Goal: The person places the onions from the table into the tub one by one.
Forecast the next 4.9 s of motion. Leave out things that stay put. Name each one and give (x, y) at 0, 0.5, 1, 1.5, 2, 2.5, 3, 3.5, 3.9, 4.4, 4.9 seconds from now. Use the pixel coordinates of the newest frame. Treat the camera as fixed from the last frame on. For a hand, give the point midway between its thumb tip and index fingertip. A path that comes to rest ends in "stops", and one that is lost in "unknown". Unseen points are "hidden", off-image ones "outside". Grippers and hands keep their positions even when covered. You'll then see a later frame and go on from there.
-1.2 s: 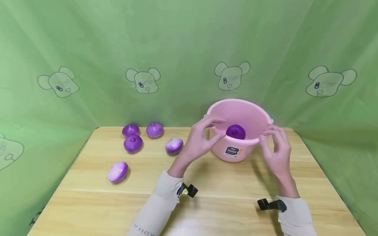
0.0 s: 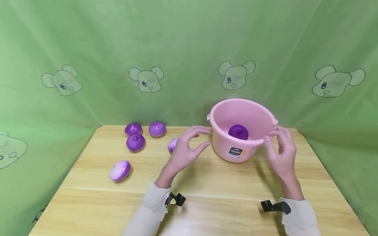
left hand: (219, 138) (205, 132) (198, 131) (193, 131) (193, 133) (192, 135) (191, 138) (190, 140) (190, 141) (192, 142) (192, 143)

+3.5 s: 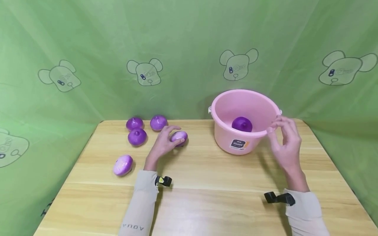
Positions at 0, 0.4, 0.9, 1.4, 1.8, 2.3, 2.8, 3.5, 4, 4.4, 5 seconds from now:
purple and white onion: (179, 138) (179, 139) (180, 139) (179, 139) (178, 139) (176, 137) (173, 136) (171, 133) (171, 133) (170, 132) (167, 128)
left hand: (191, 134) (191, 135) (194, 136) (194, 137) (193, 137) (191, 135) (188, 133) (186, 131) (185, 129) (185, 128) (182, 125)

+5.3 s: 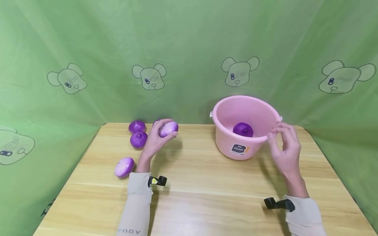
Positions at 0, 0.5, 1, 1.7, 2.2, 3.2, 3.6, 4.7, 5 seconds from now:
purple and white onion: (169, 129) (169, 128) (170, 127) (172, 127) (171, 126) (179, 126) (182, 125) (194, 123) (194, 122)
left hand: (184, 127) (182, 125) (185, 125) (187, 125) (187, 124) (193, 124) (196, 124) (208, 122) (209, 121)

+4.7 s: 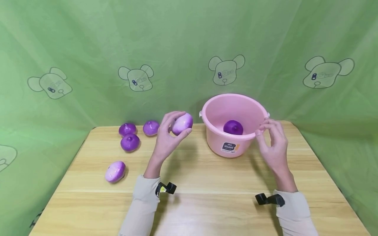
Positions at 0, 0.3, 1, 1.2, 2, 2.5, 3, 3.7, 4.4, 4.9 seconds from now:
purple and white onion: (182, 123) (183, 121) (189, 119) (189, 118) (197, 114) (201, 110) (207, 108) (216, 110) (223, 116) (224, 118)
left hand: (197, 122) (197, 120) (204, 117) (204, 116) (213, 111) (217, 108) (224, 106) (233, 110) (239, 118) (240, 120)

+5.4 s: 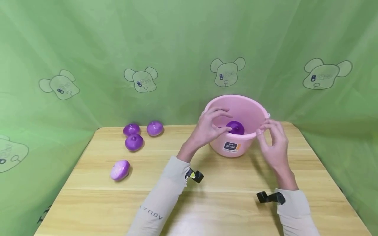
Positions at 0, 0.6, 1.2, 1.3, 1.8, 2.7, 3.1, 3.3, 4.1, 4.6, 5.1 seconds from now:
left hand: (240, 123) (233, 124) (225, 127) (224, 127) (212, 127) (184, 120) (178, 120) (175, 120) (171, 119) (170, 121) (169, 122)

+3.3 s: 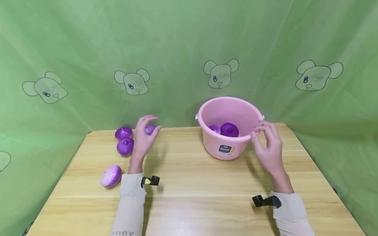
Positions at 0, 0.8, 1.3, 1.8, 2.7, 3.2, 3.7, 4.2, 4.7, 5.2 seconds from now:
left hand: (169, 123) (164, 122) (163, 123) (163, 125) (162, 128) stops

